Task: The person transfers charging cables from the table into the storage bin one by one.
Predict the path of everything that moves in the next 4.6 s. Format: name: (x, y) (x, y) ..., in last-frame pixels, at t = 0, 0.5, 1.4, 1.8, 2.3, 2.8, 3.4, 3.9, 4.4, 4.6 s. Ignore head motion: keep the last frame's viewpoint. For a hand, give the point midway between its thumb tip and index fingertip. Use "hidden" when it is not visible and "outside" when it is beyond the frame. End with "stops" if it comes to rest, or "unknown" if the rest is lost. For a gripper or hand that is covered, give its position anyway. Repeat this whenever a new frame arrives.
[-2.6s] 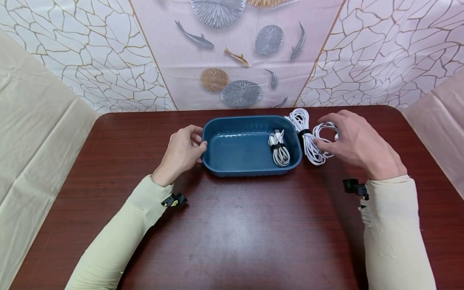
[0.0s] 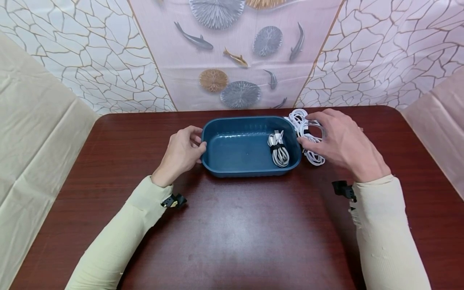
coiled white cable with yellow tie: (312, 134) (306, 133) (299, 131) (295, 129) (289, 127) (288, 127) (284, 127) (281, 127) (278, 128) (276, 129)
right hand: (306, 129) (302, 129) (296, 126) (291, 124) (284, 124) (282, 125) (279, 125) (277, 125) (274, 126) (272, 127)

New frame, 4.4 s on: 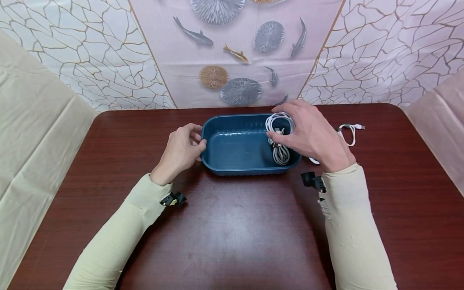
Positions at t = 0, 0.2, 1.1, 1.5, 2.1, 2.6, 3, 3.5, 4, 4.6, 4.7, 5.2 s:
coiled white cable with yellow tie: (279, 126) (277, 127) (272, 128) (269, 130) (266, 131) (263, 133) (260, 135) (258, 137) (255, 139) (254, 142) stops
right hand: (275, 124) (273, 125) (269, 126) (266, 127) (263, 128) (261, 130) (258, 132) (255, 134) (253, 136) (251, 139) stops

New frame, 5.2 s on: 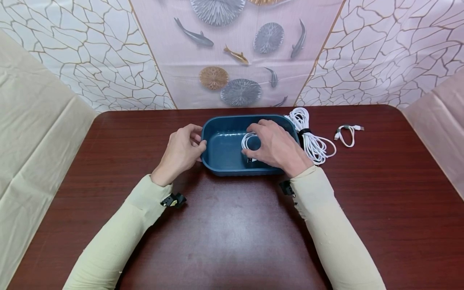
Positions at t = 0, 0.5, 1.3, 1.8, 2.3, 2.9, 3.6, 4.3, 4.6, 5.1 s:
coiled white cable with yellow tie: (252, 145) (251, 147) (250, 149) (250, 151) (250, 152) (252, 153) stops
right hand: (250, 142) (249, 143) (248, 146) (247, 148) (248, 149) (248, 151) (248, 152) (247, 153) (248, 148) (256, 140)

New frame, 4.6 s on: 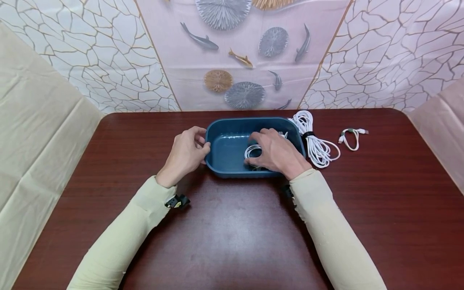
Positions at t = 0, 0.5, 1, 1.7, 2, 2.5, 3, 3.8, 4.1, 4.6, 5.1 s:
right hand: (252, 151) (260, 142) (268, 136) (280, 130) (283, 129) (289, 127) (293, 125) (301, 124) (304, 122) (307, 122) (311, 122)

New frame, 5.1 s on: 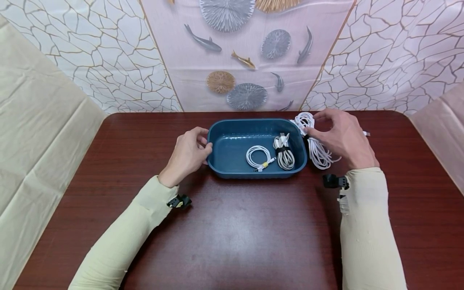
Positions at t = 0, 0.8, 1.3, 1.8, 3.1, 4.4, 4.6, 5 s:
right hand: (312, 123) (317, 124) (318, 124) (318, 124) (327, 126) (336, 126) (337, 126) (340, 126)

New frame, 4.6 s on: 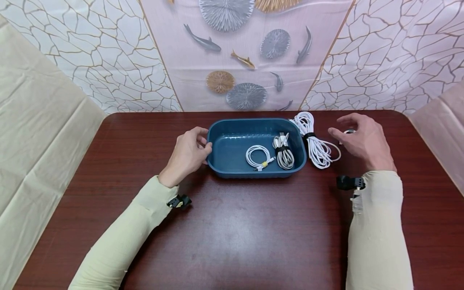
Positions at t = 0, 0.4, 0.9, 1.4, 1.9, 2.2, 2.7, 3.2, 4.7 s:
right hand: (336, 125) (339, 126) (341, 126) (342, 129) (344, 132) (346, 133) (346, 136) (348, 140) (351, 144)

